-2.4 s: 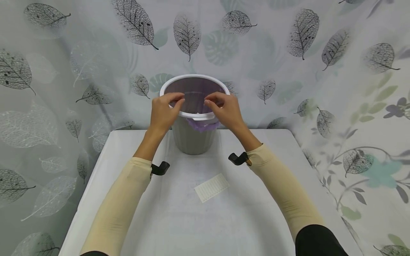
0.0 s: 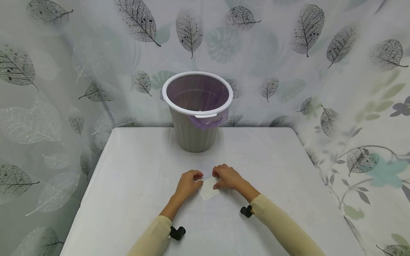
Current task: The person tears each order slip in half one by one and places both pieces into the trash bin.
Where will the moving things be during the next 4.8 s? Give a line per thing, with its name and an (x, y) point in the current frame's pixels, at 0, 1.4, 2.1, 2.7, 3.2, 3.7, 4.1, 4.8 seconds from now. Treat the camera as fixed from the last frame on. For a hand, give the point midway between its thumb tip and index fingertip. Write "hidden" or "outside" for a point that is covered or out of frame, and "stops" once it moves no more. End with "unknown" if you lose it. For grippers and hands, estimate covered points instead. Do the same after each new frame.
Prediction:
white paper order slip: (209, 188) (208, 183) (207, 180) (207, 179) (207, 177) (207, 175) stops
left hand: (204, 180) (206, 177) (208, 171) (208, 169) (208, 168) stops
right hand: (215, 183) (212, 175) (209, 170) (208, 168) (209, 167) (209, 165) stops

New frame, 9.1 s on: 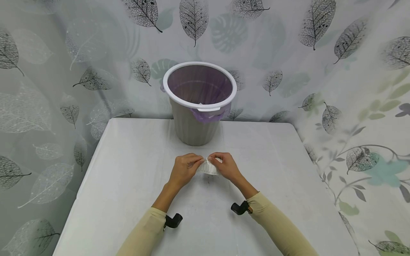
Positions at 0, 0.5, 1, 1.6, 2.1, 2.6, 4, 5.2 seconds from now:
right hand: (209, 159) (210, 159) (211, 159) (211, 159) (212, 159) (212, 159) (215, 159) (217, 158)

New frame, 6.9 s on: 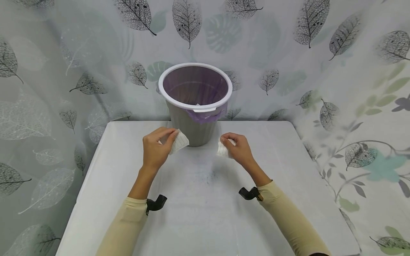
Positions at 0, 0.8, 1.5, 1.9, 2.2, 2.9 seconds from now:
white paper order slip: (179, 142) (176, 120) (177, 95) (179, 86) (184, 87) hidden
white paper slip half: (224, 148) (229, 121) (215, 95) (207, 88) (205, 88) hidden
left hand: (179, 131) (176, 107) (177, 82) (178, 74) (184, 76) unknown
right hand: (223, 139) (227, 109) (214, 83) (208, 75) (206, 75) unknown

